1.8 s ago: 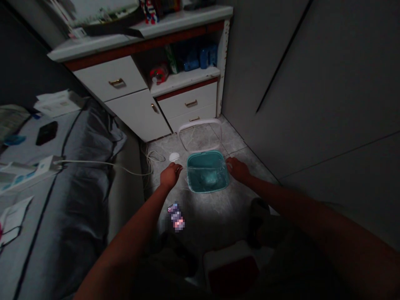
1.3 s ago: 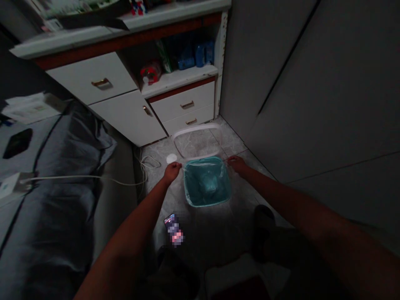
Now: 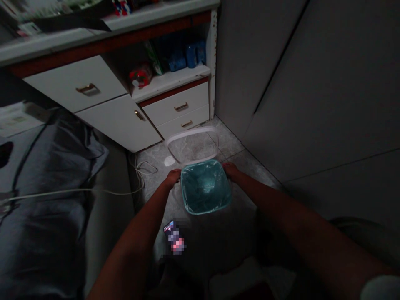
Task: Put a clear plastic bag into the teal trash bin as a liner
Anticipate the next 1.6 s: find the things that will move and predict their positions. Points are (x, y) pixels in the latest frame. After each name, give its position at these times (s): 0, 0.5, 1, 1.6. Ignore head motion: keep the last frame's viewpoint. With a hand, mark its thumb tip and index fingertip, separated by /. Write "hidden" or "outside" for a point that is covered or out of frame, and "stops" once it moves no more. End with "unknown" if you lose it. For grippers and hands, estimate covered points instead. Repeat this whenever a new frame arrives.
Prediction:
left hand: (184, 170)/(183, 172) (179, 168)/(178, 169) (186, 178)/(183, 173) (183, 176)/(180, 170)
right hand: (219, 167)/(222, 165) (228, 178)/(228, 177) (229, 192)/(229, 184) (231, 187)/(232, 181)

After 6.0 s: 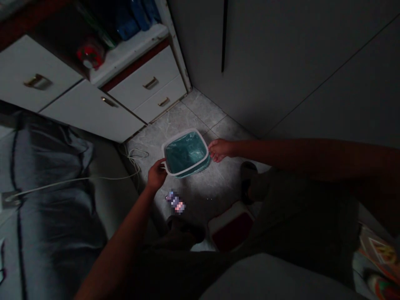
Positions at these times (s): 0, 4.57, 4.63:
left hand: (170, 169)/(167, 159) (178, 178)/(172, 163) (178, 178)/(172, 163)
right hand: (207, 151)/(206, 151) (195, 165)/(195, 164) (194, 161)/(193, 159)

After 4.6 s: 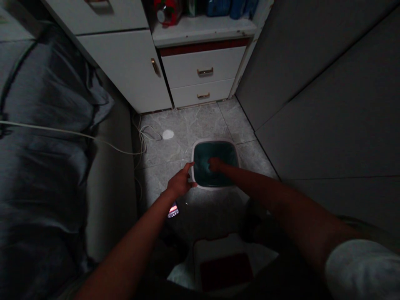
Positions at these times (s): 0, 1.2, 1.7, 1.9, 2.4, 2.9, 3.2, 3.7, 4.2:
left hand: (195, 185)/(194, 164) (196, 185)/(193, 164) (196, 185)/(193, 164) (196, 185)/(193, 163) (198, 184)/(195, 177) (192, 178)/(189, 155) unknown

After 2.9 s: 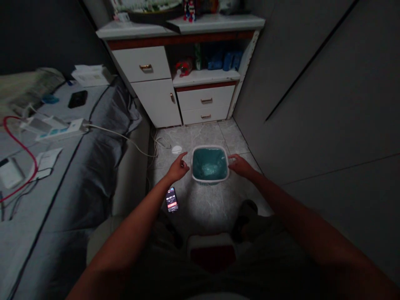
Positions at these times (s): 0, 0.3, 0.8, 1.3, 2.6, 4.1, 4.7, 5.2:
white rim frame of the teal trash bin: (209, 164) (209, 164) (209, 164) (209, 164) (210, 132) stops
left hand: (189, 167)/(189, 152) (196, 138)/(174, 93) (186, 138)/(172, 111) (192, 165)/(186, 165) (191, 186)/(195, 177) (182, 161)/(183, 161) (175, 148)/(174, 149) (152, 152)/(151, 141)
right hand: (228, 165)/(226, 158) (247, 136)/(268, 101) (242, 136)/(251, 113) (223, 176)/(219, 177) (227, 132)/(223, 122) (232, 169)/(233, 168) (245, 156)/(237, 157) (272, 149)/(260, 138)

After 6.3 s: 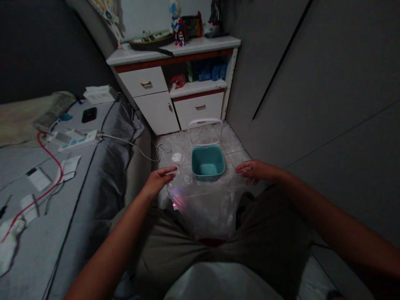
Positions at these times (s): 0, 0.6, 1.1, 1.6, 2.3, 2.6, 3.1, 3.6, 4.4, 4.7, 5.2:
clear plastic bag: (205, 198) (207, 192) (208, 189) (208, 180) (209, 189) stops
white rim frame of the teal trash bin: (205, 133) (205, 133) (205, 133) (205, 133) (209, 153) (207, 160) stops
left hand: (178, 175)/(177, 169) (184, 173)/(184, 171) (183, 166)/(183, 165) (185, 163)/(184, 161) (185, 164)/(184, 161) (185, 166)/(183, 171) (191, 155)/(183, 164) (131, 90)/(158, 116) (172, 102)/(172, 118) (181, 163)/(179, 164) (182, 173)/(183, 172)
right hand: (237, 176)/(234, 170) (233, 177)/(232, 174) (235, 173)/(233, 170) (230, 149)/(231, 147) (228, 154)/(225, 151) (230, 169)/(232, 174) (225, 160)/(234, 169) (337, 38)/(272, 95) (225, 102)/(229, 115) (217, 161)/(217, 163) (215, 178)/(211, 175)

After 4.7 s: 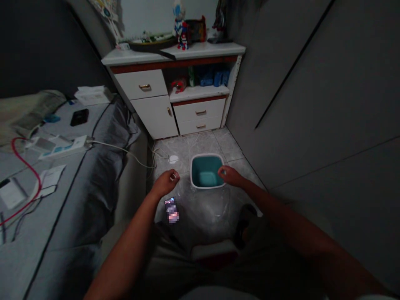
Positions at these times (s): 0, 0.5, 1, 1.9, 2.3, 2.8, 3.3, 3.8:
clear plastic bag: (208, 206) (208, 206) (210, 204) (209, 202) (209, 201) (211, 195) (215, 188) (216, 183)
white rim frame of the teal trash bin: (208, 171) (208, 171) (206, 152) (207, 140) stops
left hand: (181, 175)/(179, 176) (181, 183)/(182, 183) (182, 183)/(186, 184) (181, 185)/(186, 185) (176, 183)/(177, 183) unknown
right hand: (220, 172)/(219, 174) (216, 189)/(212, 186) (219, 151)/(216, 153) (229, 173)/(236, 173) (248, 191)/(247, 190) unknown

